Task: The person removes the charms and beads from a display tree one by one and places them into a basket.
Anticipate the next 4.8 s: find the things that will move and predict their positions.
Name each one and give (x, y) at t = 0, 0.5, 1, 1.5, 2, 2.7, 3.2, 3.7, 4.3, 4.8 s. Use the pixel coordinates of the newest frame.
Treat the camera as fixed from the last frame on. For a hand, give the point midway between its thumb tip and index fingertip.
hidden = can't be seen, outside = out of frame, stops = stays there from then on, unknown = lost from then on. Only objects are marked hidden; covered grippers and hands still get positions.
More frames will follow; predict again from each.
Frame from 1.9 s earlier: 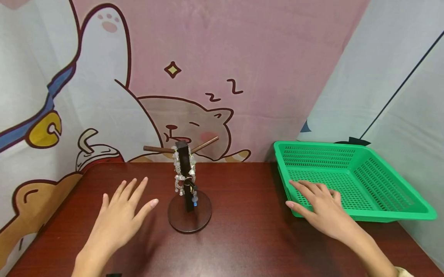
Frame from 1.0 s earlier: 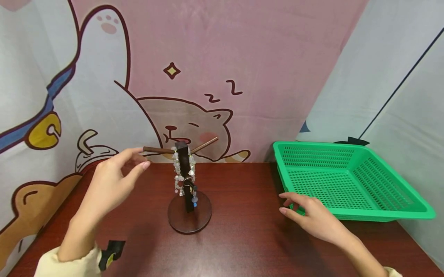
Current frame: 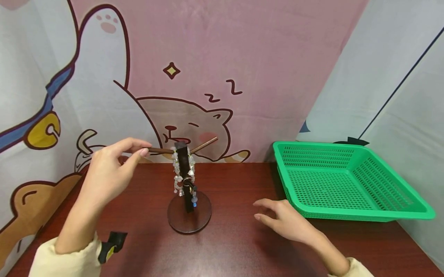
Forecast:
keychain with blue charm: (192, 193) (192, 193) (192, 193) (192, 193) (192, 194) (193, 193) (195, 195) (198, 195) (202, 198) (205, 197)
right hand: (258, 213) (238, 214) (219, 208) (202, 199) (196, 197) (198, 194) (203, 193) (207, 194) (211, 196) (214, 194)

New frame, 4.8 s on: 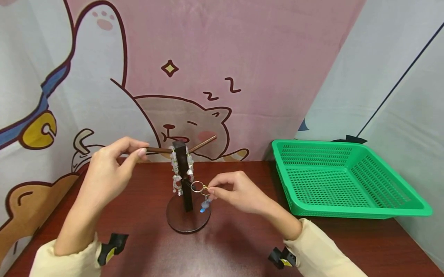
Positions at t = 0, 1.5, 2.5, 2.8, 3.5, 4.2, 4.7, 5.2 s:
keychain with blue charm: (204, 196) (230, 186) (275, 175) (290, 177) (311, 193) hidden hidden hidden
right hand: (214, 193) (239, 180) (285, 171) (300, 173) (322, 188) (318, 190) (302, 185) (282, 185)

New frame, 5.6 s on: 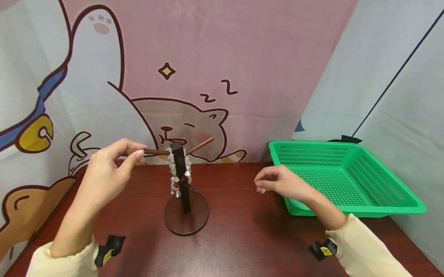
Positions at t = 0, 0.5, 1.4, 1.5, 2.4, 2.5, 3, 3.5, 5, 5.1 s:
clear bead bracelet with silver bell: (188, 165) (188, 165) (188, 165) (188, 165) (188, 165) (188, 165) (187, 164) (189, 162) (208, 152) (210, 151)
right hand: (260, 186) (240, 190) (211, 181) (207, 177) (192, 166) (191, 167) (191, 167) (195, 166) (218, 153) (220, 152)

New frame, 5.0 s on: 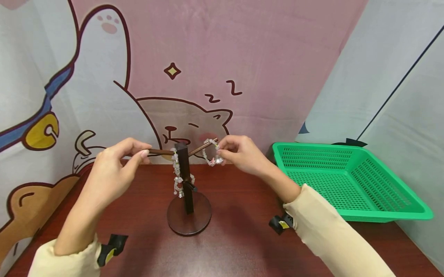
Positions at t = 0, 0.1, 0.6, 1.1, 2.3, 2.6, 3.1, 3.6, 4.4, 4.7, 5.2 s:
clear bead bracelet with silver bell: (212, 152) (215, 152) (220, 149) (225, 151) (241, 164) (249, 170) (270, 175) (298, 182) (317, 196) (304, 204) (304, 204)
right hand: (222, 154) (224, 153) (230, 151) (233, 152) (249, 165) (258, 170) (279, 176) (308, 184) (327, 196) (328, 194) (318, 187)

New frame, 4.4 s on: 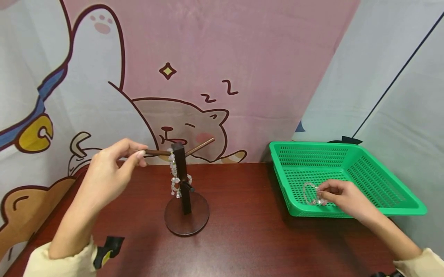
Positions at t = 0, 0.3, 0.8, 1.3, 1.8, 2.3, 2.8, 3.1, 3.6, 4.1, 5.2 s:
clear bead bracelet with silver bell: (314, 194) (301, 203) (301, 203) (301, 203) (301, 203) hidden hidden hidden hidden hidden hidden
right hand: (323, 194) (324, 192) (314, 185) (296, 179) (270, 176) (246, 176) (228, 169) (221, 158) (216, 144) (214, 140) (218, 144)

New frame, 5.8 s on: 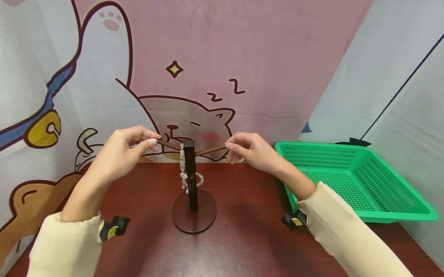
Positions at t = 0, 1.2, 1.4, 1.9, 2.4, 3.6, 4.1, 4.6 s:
dark wooden display tree: (192, 189) (191, 188) (191, 188) (191, 189) (191, 188) (196, 187) (199, 190) (202, 191)
left hand: (163, 141) (158, 147) (164, 164) (192, 190) (192, 191) (183, 181) (182, 179) (183, 176)
right hand: (230, 150) (230, 155) (230, 156) (230, 156) (230, 155) (232, 177) (227, 188) (218, 194)

